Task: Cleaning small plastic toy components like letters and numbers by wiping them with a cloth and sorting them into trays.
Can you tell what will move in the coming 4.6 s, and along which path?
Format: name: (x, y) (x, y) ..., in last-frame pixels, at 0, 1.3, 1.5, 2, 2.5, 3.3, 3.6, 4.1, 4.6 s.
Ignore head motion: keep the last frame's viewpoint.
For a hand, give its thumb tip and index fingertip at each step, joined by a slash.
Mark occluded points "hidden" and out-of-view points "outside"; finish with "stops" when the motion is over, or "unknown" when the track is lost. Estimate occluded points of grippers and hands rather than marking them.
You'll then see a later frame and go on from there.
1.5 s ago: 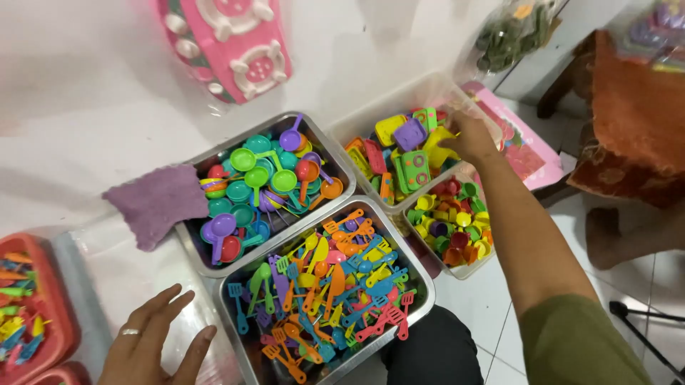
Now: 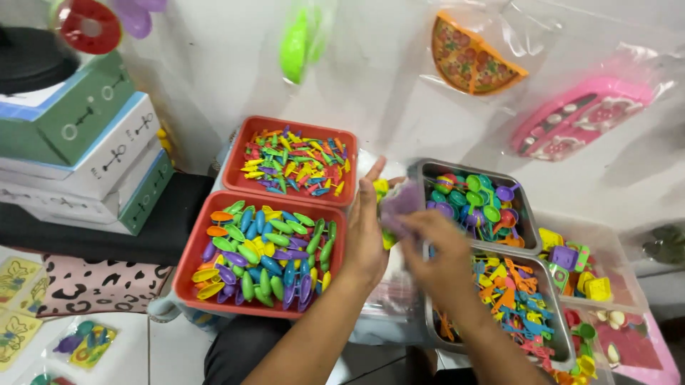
yellow toy stove with green burners: (385, 212) (426, 227) (417, 221) (418, 242) (421, 253) (366, 224) (367, 211) (382, 217) (397, 224)
purple and grey cloth: (404, 205) (443, 215) (432, 224) (436, 216) (427, 218) (397, 241) (391, 241) (431, 217) (409, 225)
left hand: (358, 177)/(371, 157) (423, 207)/(430, 188) (399, 198)/(419, 179) (405, 199)/(432, 197) (416, 201)/(429, 192) (336, 189)/(360, 187) (332, 185)/(369, 178) (435, 223)/(438, 189) (366, 191)/(408, 179)
right hand: (411, 231)/(411, 218) (442, 237)/(440, 221) (427, 250)/(422, 234) (429, 234)/(432, 218) (425, 248)/(424, 225) (399, 267)/(391, 251) (390, 263)/(389, 257) (428, 240)/(428, 226) (404, 252)/(401, 234)

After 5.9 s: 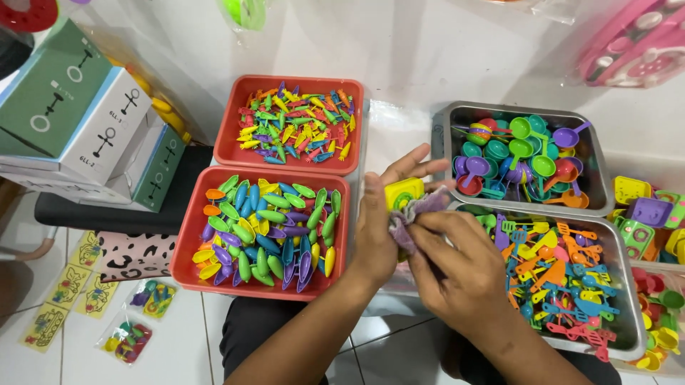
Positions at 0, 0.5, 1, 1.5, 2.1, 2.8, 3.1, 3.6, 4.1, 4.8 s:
yellow toy stove with green burners: (405, 209) (372, 199) (375, 198) (380, 203) (403, 214) (394, 206) (391, 203) (387, 212) (381, 201) (405, 196)
purple and grey cloth: (417, 216) (396, 225) (401, 230) (408, 224) (430, 210) (433, 209) (413, 214) (415, 234) (399, 240) (421, 220)
left hand: (370, 177)/(421, 147) (329, 165)/(380, 140) (328, 163)/(385, 142) (335, 165)/(396, 141) (375, 194)/(435, 159) (396, 204)/(442, 168) (352, 174)/(417, 148) (348, 159)/(400, 150) (322, 165)/(396, 137) (376, 167)/(427, 149)
right hand: (413, 248)/(409, 228) (394, 264)/(385, 247) (410, 263)/(402, 246) (415, 249)/(412, 229) (425, 240)/(423, 218) (424, 245)/(423, 225) (412, 251)/(410, 232) (418, 256)/(411, 238) (398, 270)/(395, 260) (419, 246)/(418, 231)

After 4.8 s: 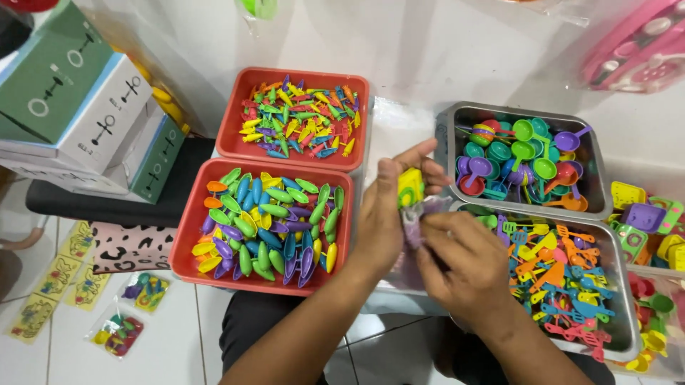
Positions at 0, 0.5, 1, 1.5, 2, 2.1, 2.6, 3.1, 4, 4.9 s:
yellow toy stove with green burners: (410, 192) (417, 216) (398, 205) (386, 194) (417, 247) (417, 238) (439, 199) (454, 219) (400, 178) (419, 178)
purple and grey cloth: (425, 217) (447, 199) (432, 200) (410, 215) (439, 215) (444, 217) (497, 205) (487, 184) (447, 202) (432, 191)
left hand: (382, 163)/(432, 146) (400, 166)/(439, 155) (373, 156)/(411, 139) (328, 156)/(410, 141) (402, 175)/(439, 159) (403, 176)/(433, 158) (458, 214)/(411, 150) (462, 241)/(465, 206) (409, 176)/(404, 163) (416, 207)/(433, 148)
right hand: (423, 242)/(422, 227) (436, 233)/(434, 208) (439, 238)/(429, 214) (398, 259)/(392, 245) (433, 225)/(442, 202) (427, 227)/(438, 180) (515, 178)/(518, 163) (504, 203)/(526, 176) (451, 230)/(452, 199) (427, 233)/(424, 208)

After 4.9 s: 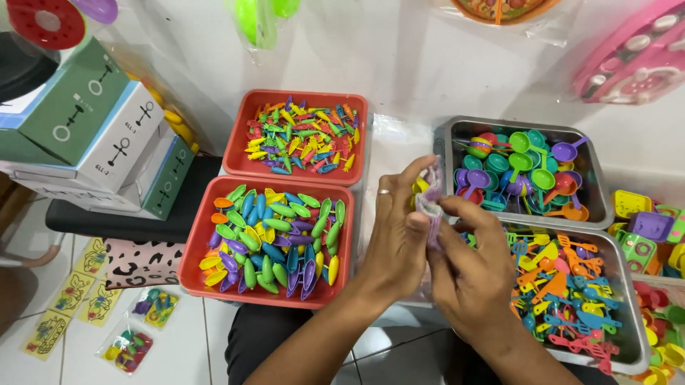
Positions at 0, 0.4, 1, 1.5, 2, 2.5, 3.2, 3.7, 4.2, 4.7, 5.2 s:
yellow toy stove with green burners: (418, 190) (386, 186) (379, 196) (442, 232) (431, 248) hidden hidden (459, 223) (435, 197) (442, 186) (446, 185)
purple and grey cloth: (432, 203) (403, 214) (424, 223) (479, 217) (442, 206) (422, 207) (411, 219) (498, 197) (481, 220) (455, 211) (452, 220)
left hand: (414, 217)/(432, 162) (366, 185)/(388, 146) (326, 164)/(379, 133) (434, 197)/(468, 173) (413, 183)/(445, 178) (390, 186)/(425, 168) (367, 173)/(403, 163) (439, 201)/(468, 213) (408, 181)/(448, 191) (420, 193)/(449, 169) (423, 202)/(448, 162)
right hand: (428, 243)/(424, 219) (408, 250)/(407, 234) (422, 252)/(415, 223) (486, 213)/(484, 179) (471, 216)/(470, 214) (418, 253)/(418, 238) (405, 268)/(408, 233) (505, 220)/(510, 196) (502, 221)/(510, 206) (457, 212)/(450, 200) (441, 241)/(442, 220)

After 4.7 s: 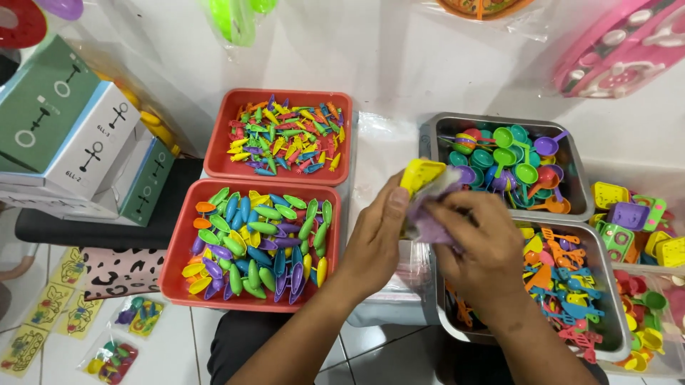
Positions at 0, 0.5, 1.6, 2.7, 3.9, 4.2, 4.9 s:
yellow toy stove with green burners: (421, 184) (424, 183) (416, 202) (418, 221) (418, 188) (426, 191) (440, 191)
purple and grey cloth: (435, 209) (432, 218) (472, 203) (437, 211) (426, 229) (428, 234) (445, 231)
left hand: (398, 193)/(427, 167) (402, 201)/(426, 159) (393, 191)/(423, 166) (409, 206)/(434, 199) (407, 188)/(428, 178) (409, 191)/(433, 173) (418, 206)/(446, 192)
right hand: (437, 210)/(429, 198) (421, 239)/(422, 218) (473, 208)/(480, 187) (442, 217)/(437, 199) (426, 232)/(422, 218) (424, 229)/(422, 218) (434, 223)/(435, 208)

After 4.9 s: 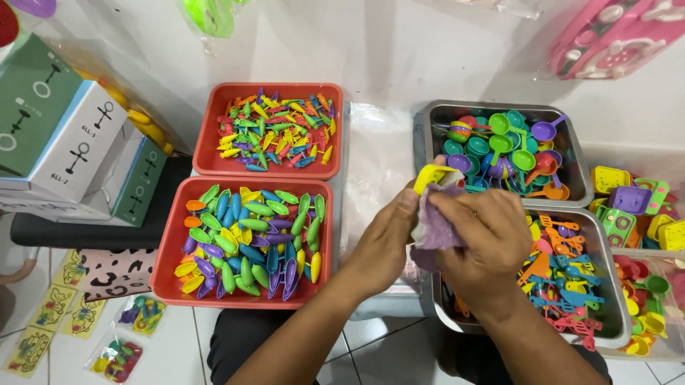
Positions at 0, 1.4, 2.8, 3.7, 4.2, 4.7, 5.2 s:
yellow toy stove with green burners: (431, 180) (405, 174) (408, 184) (393, 169) (406, 173) (399, 171) (408, 187)
purple and grey cloth: (437, 221) (414, 250) (426, 210) (405, 232) (419, 241) (413, 217) (428, 204)
left hand: (408, 196)/(439, 181) (383, 195)/(406, 144) (378, 195)/(402, 178) (363, 182)/(401, 153) (378, 191)/(414, 155) (370, 191)/(383, 163) (374, 185)/(410, 177)
right hand: (425, 213)/(426, 198) (415, 241)/(401, 211) (423, 210)/(423, 196) (408, 239)/(396, 217) (414, 243)/(404, 215) (426, 235)/(411, 193) (423, 210)/(414, 194)

